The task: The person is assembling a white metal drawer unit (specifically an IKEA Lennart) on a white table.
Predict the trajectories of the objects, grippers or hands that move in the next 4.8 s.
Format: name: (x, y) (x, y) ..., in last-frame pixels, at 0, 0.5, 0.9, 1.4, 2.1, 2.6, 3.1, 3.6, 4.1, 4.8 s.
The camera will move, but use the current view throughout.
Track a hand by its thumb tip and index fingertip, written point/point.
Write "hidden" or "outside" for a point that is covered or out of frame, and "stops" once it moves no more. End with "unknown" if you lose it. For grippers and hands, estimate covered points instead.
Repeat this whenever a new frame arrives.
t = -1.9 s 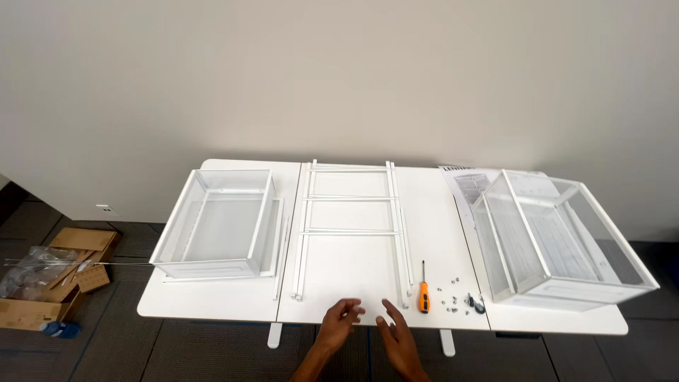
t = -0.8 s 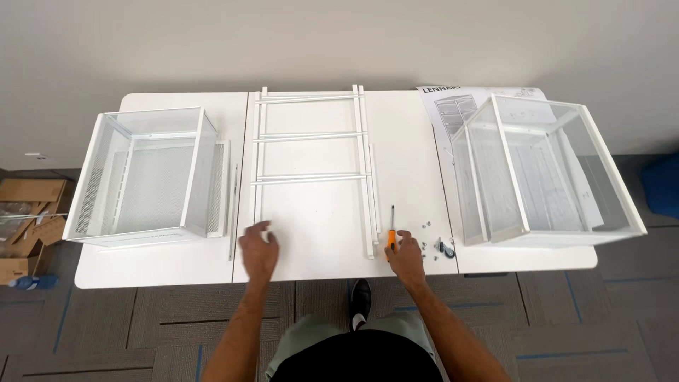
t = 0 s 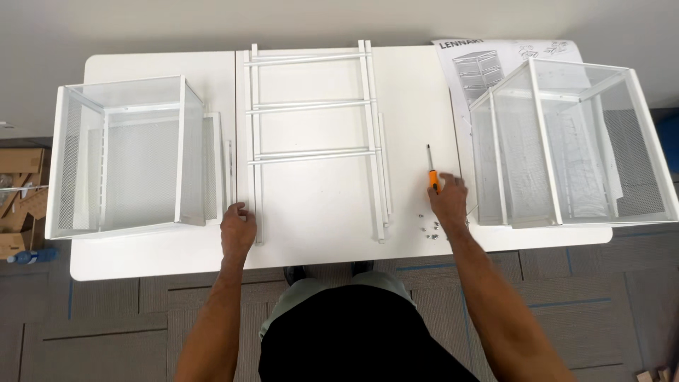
white ladder-like side frame: (315, 142) (316, 142) (316, 132) (335, 130) (342, 134) (335, 133) (336, 131) (315, 121) (302, 127) (304, 128)
short white metal crossbar: (385, 167) (385, 167) (385, 167) (385, 167) (385, 167) (385, 167) (385, 167) (384, 163) (384, 159) (423, 168)
left hand: (248, 215)/(242, 206) (253, 209)/(247, 203) (255, 204)/(247, 197) (277, 195)/(268, 188) (247, 214)/(247, 209) (255, 206)/(251, 202) (274, 192)/(271, 195) (250, 197)/(261, 200) (234, 190)/(248, 199) (238, 189)/(251, 198)
right hand: (429, 190)/(438, 178) (374, 208)/(384, 205) (382, 196)/(390, 197) (395, 197)/(404, 193) (409, 195)/(415, 190) (406, 198)/(409, 194) (396, 204)/(405, 196) (386, 182)/(386, 183) (380, 194)/(376, 186) (394, 206)/(403, 200)

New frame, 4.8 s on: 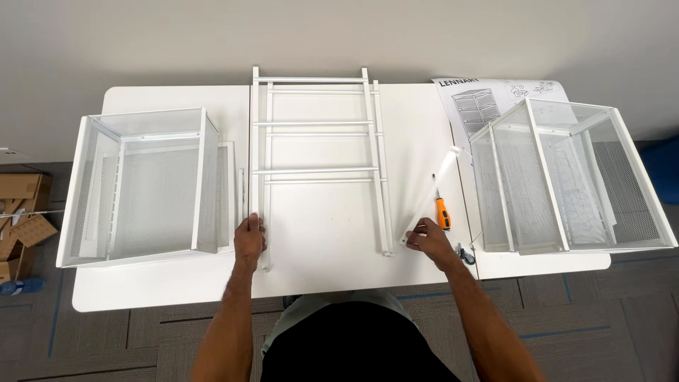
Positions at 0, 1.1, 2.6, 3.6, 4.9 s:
short white metal crossbar: (430, 195) (414, 231) (398, 257) (394, 251) (392, 256)
left hand: (252, 215)/(264, 224) (262, 217)/(254, 211) (401, 262)/(401, 253) (402, 262)/(397, 251) outside
right hand: (404, 232)/(412, 226) (393, 253)/(393, 244) (397, 257)/(399, 248) (443, 276)/(442, 265) outside

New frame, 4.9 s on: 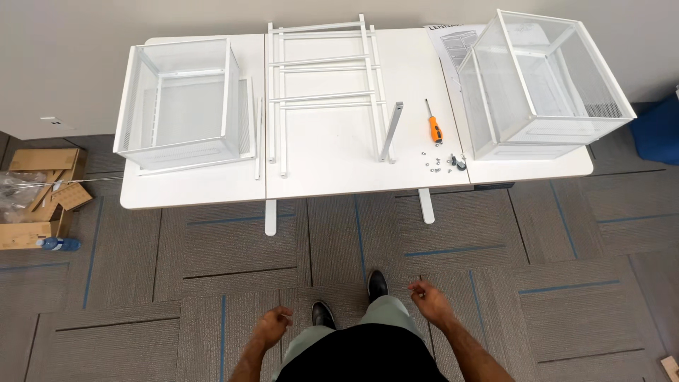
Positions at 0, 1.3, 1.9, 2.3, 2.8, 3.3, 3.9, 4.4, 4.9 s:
orange-handled screwdriver: (433, 122) (433, 122) (434, 121) (447, 133) (418, 212) (395, 222) (374, 222) (400, 212) (393, 202)
small silver screw: hidden hidden hidden hidden (385, 191) (374, 192) (366, 185) (394, 178) (387, 170)
left hand: (284, 318)/(292, 314) (410, 195)/(412, 191) (421, 162)/(424, 154) (416, 172)/(415, 169) (383, 192)/(386, 189) (370, 189)/(373, 189) (366, 192)/(375, 194) (384, 149)/(372, 131) (393, 133)/(391, 130)
right hand: (412, 292)/(408, 289) (459, 164)/(458, 163) (436, 130)/(443, 121) (443, 140)/(450, 134) (426, 217)/(419, 210) (401, 230)/(398, 218) (372, 233)/(368, 228) (399, 217)/(398, 214) (392, 208)/(395, 204)

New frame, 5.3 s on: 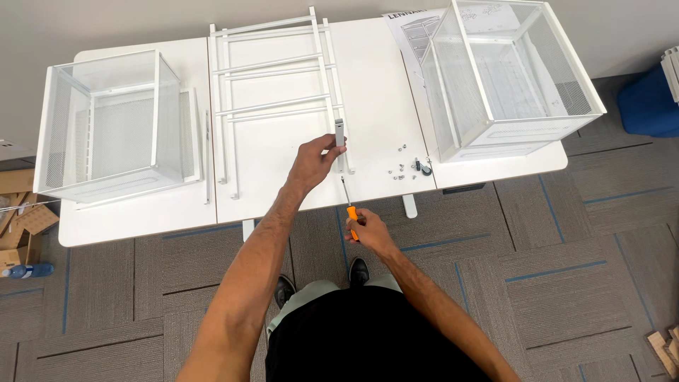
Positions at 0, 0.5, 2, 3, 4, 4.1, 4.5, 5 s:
right hand: (347, 219)/(354, 214) (345, 212)/(352, 206) (344, 210)/(350, 206) (342, 210)/(349, 206) (343, 210)/(349, 205) stops

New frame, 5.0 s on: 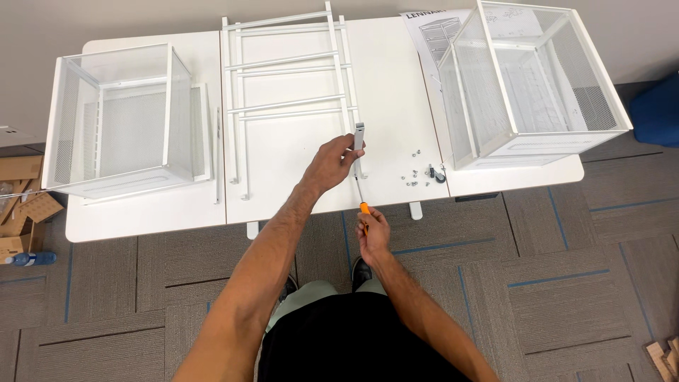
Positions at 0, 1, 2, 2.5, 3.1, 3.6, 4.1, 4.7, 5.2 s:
right hand: (358, 214)/(364, 208) (366, 212)/(357, 213) (363, 213)/(361, 217) (358, 213)/(367, 217) (358, 210)/(356, 218) (357, 208)/(357, 217) (366, 207)/(352, 215) (368, 205)/(356, 212) (364, 204)/(360, 211)

